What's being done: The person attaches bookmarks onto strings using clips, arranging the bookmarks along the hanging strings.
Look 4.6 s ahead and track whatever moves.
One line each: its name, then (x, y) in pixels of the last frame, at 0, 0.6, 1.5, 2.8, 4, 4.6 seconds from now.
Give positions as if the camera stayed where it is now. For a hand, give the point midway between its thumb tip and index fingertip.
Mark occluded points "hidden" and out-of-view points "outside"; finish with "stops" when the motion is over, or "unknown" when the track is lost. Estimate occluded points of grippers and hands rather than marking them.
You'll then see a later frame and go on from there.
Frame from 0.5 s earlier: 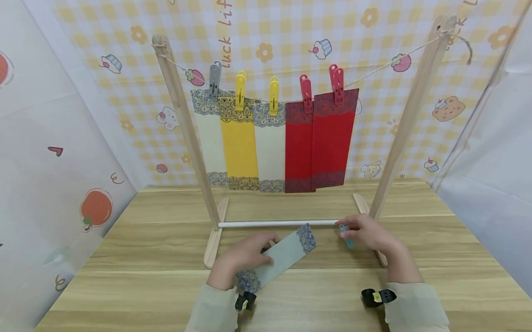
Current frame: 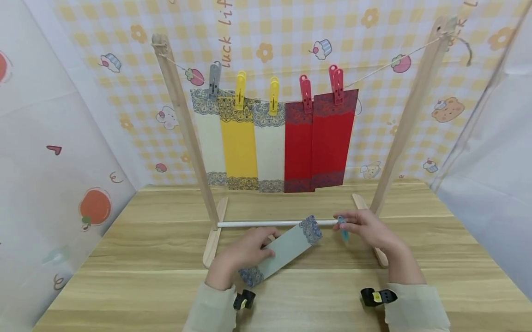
pale green bookmark with patterned ends: (281, 251) (293, 236) (314, 203) (348, 163) (361, 144) (367, 143)
teal plastic clip: (343, 230) (349, 209) (372, 171) (393, 72) (388, 80) (388, 83)
left hand: (277, 250) (281, 243) (301, 213) (333, 183) (348, 160) (354, 160)
right hand: (335, 222) (343, 204) (368, 167) (390, 61) (385, 62) (380, 71)

